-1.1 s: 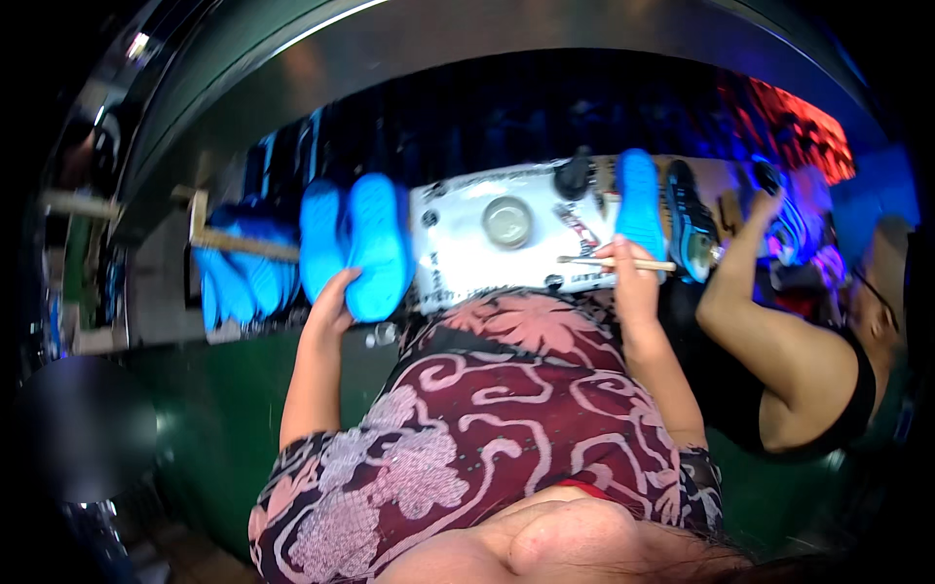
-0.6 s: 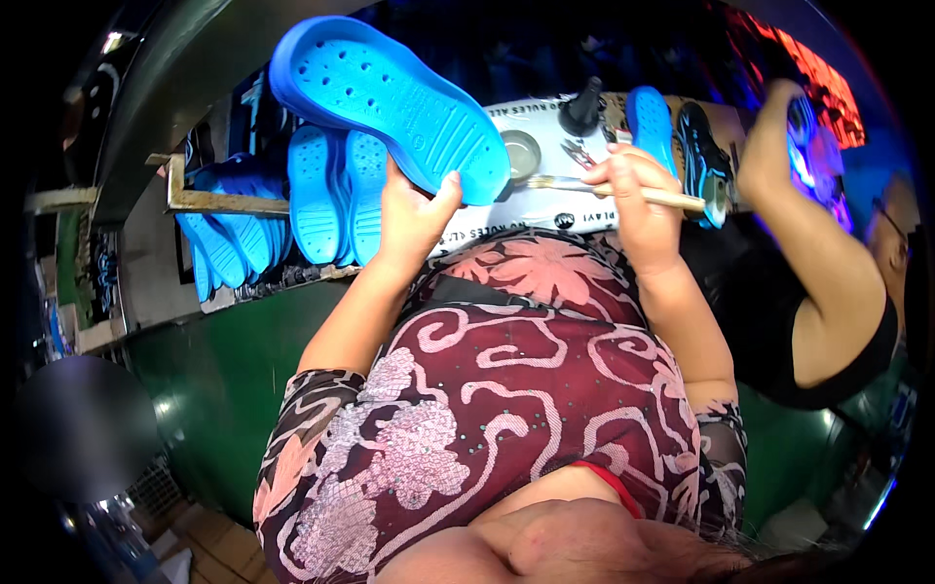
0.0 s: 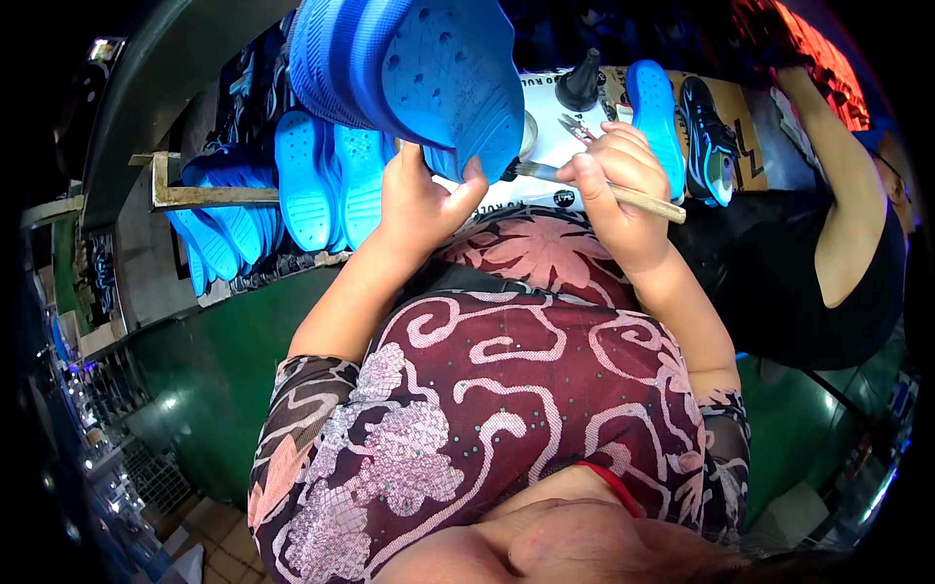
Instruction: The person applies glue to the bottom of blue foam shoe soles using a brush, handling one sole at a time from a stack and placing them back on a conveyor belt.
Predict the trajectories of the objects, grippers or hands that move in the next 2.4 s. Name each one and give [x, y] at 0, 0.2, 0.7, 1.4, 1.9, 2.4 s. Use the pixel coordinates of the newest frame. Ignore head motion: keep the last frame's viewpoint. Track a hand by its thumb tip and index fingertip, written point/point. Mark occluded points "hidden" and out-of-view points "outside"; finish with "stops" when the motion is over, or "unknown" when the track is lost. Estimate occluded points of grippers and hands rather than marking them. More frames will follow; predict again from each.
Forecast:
blue foam shoe sole: [427, 76] [444, 76] [439, 80] [473, 108] [401, 32] hidden
wooden-handled glue brush: [596, 188] [589, 186] [595, 197] [598, 203] [688, 210] [679, 226]
left hand: [472, 167]/[440, 113] [476, 175]/[455, 121] [475, 165]/[458, 125] [491, 164]/[500, 143] [393, 152]/[391, 77] unknown
right hand: [567, 162]/[577, 180] [560, 162]/[574, 177] [561, 177]/[574, 188] [564, 176]/[574, 192] [674, 172]/[646, 188] [682, 194]/[659, 206]

